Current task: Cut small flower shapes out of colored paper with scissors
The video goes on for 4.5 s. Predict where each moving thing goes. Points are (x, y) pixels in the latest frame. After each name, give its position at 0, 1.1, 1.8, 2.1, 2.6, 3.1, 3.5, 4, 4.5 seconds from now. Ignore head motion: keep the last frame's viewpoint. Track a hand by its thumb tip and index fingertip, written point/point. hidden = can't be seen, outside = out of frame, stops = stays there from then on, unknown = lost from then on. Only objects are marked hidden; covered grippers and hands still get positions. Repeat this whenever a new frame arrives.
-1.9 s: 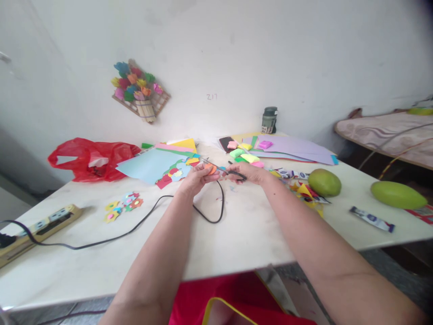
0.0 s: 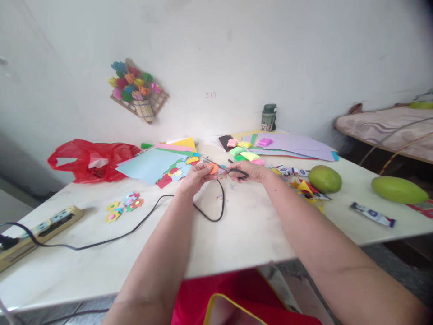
black-handled scissors: (228, 170) (228, 170) (228, 169) (228, 169) (228, 170) (227, 169) (228, 169) (232, 166) (230, 158)
small orange paper piece: (214, 168) (214, 169) (216, 169) (216, 169) (216, 169) (216, 168) (216, 169) (218, 169) (221, 173)
left hand: (213, 167)/(212, 169) (214, 167)/(212, 170) (213, 168)/(211, 169) (214, 168)/(212, 170) (214, 167)/(211, 170) (214, 167)/(213, 169) (215, 166)/(213, 168) (217, 168)/(214, 169) (221, 172)/(219, 172)
right hand: (229, 176)/(228, 177) (230, 177)/(227, 178) (228, 176)/(226, 177) (228, 175)/(226, 177) (230, 176)/(226, 177) (229, 176)/(226, 176) (228, 175)/(228, 177) (231, 174)/(234, 174) (226, 172)/(226, 164)

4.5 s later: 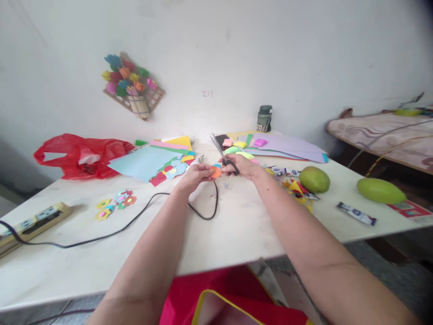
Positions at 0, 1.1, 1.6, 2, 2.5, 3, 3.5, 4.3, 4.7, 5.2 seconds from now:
black-handled scissors: (225, 157) (224, 156) (223, 156) (225, 166) (224, 170) stops
small orange paper piece: (216, 172) (215, 170) (210, 167) stops
right hand: (220, 171)/(220, 163) (222, 168)/(220, 159) (220, 169)/(220, 162) (222, 174)/(227, 176) stops

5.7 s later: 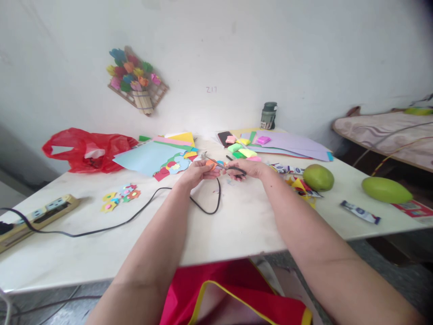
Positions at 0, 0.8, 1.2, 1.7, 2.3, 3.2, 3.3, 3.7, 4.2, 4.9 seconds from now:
right hand: (224, 172)/(231, 175) (225, 177)/(224, 175) (226, 178)/(223, 170) (226, 178)/(224, 167) (226, 178)/(224, 168) (226, 176)/(223, 171) (226, 175)/(223, 172) (226, 175)/(223, 172) stops

